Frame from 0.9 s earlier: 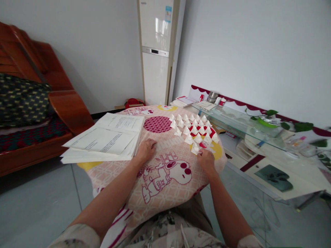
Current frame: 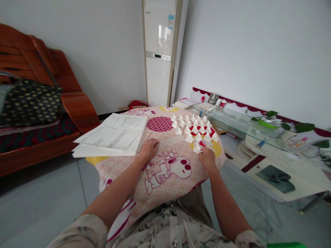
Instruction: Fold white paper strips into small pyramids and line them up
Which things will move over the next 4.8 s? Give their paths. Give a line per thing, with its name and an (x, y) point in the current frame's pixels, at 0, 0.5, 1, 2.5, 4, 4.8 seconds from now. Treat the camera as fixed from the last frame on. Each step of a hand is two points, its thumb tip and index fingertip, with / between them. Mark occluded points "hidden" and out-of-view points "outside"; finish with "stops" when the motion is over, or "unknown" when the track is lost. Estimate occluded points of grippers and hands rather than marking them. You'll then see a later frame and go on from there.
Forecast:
left hand: (157, 146)/(160, 144) (157, 146)/(160, 144) (156, 146)/(159, 146) (131, 143)/(128, 140) (131, 143)/(128, 143) (129, 145)/(124, 144)
right hand: (202, 153)/(200, 154) (203, 153)/(200, 151) (171, 149)/(171, 151) stops

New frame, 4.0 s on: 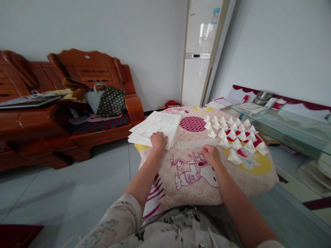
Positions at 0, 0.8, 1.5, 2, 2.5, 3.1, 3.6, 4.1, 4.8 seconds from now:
single white paper sheet: (153, 130) (154, 130) (155, 129) (191, 139) (192, 138) (195, 142) (196, 147) (195, 144) (195, 139)
left hand: (166, 137)/(163, 137) (164, 138)/(160, 137) (160, 137)/(161, 138) (189, 156)/(189, 157) (184, 152)/(187, 150) (184, 152)/(187, 152) (183, 144)/(180, 150) (182, 142)/(180, 144) (181, 144)/(181, 140)
right hand: (202, 149)/(201, 151) (202, 149)/(201, 151) (202, 149)/(201, 151) (204, 150)/(201, 142) (203, 148)/(201, 147) (207, 151)/(205, 152) (207, 149)/(205, 151) stops

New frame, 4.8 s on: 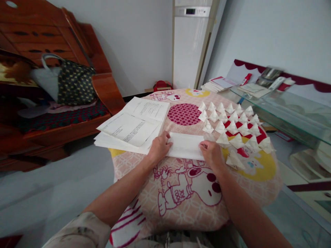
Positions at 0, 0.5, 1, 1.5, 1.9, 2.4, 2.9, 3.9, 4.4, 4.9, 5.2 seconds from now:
left hand: (170, 143)/(169, 137) (169, 144)/(172, 139) (169, 142)/(172, 138) (169, 143)/(172, 138) (170, 142)/(172, 138) (170, 142)/(172, 137) (169, 142)/(172, 138) (168, 142)/(171, 137) (171, 141)/(178, 141) (180, 151)/(188, 147) (182, 155)/(189, 148)

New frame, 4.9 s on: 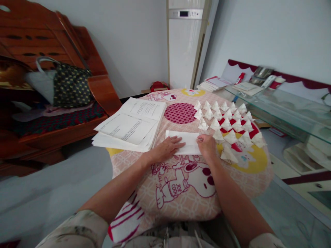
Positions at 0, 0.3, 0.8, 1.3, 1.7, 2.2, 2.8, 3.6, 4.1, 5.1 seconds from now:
left hand: (177, 149)/(185, 145) (179, 152)/(186, 145) (179, 152)/(185, 145) (179, 152)/(185, 146) (179, 151)/(186, 145) (179, 154)/(186, 152) (161, 156)/(166, 159) (179, 152)/(177, 153) (179, 149)/(178, 150) (178, 148)/(177, 150)
right hand: (198, 140)/(196, 138) (199, 139)/(197, 139) (187, 147)/(184, 150) (187, 151)/(184, 153) (207, 152)/(203, 154) (190, 149)/(188, 143) (190, 149)/(188, 143) (191, 148)/(188, 149) (185, 149)/(183, 153) (186, 148)/(184, 153)

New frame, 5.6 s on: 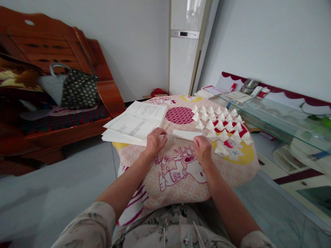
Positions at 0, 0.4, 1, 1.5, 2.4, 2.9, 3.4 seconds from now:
single white paper sheet: (187, 135) (183, 134) (174, 138) (179, 143) stops
left hand: (167, 136)/(167, 135) (171, 133)/(169, 135) (165, 130)/(163, 131) (167, 140)/(169, 132) (182, 154)/(182, 145) (181, 151)/(181, 144) (176, 143)/(177, 146)
right hand: (196, 140)/(192, 144) (198, 138)/(200, 129) (197, 138)/(198, 131) (190, 143)/(190, 139) (190, 149)/(188, 138) (192, 147)/(190, 136) (197, 138)/(194, 138)

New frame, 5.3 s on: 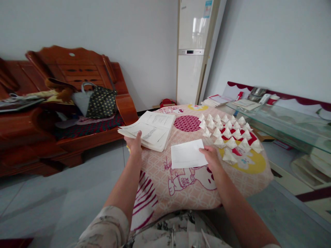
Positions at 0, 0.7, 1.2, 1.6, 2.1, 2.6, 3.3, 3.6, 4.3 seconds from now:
single white paper sheet: (188, 154) (188, 154) (186, 158) (185, 171) (189, 175) (190, 181) (191, 188) (191, 187) (190, 179)
left hand: (141, 133)/(130, 131) (134, 136)/(114, 133) (179, 136)/(182, 135) (190, 143)/(193, 147) (188, 145)/(183, 148) (191, 151)/(186, 154) (193, 157)/(189, 157) (193, 155)/(189, 155) (189, 151)/(184, 153)
right hand: (199, 149)/(198, 150) (199, 150)/(197, 149) (201, 152)/(195, 144) (199, 159)/(192, 154) (198, 149)/(200, 153) (194, 151)/(192, 155) (193, 156)/(197, 160) (194, 154)/(196, 158) (197, 154)/(199, 156)

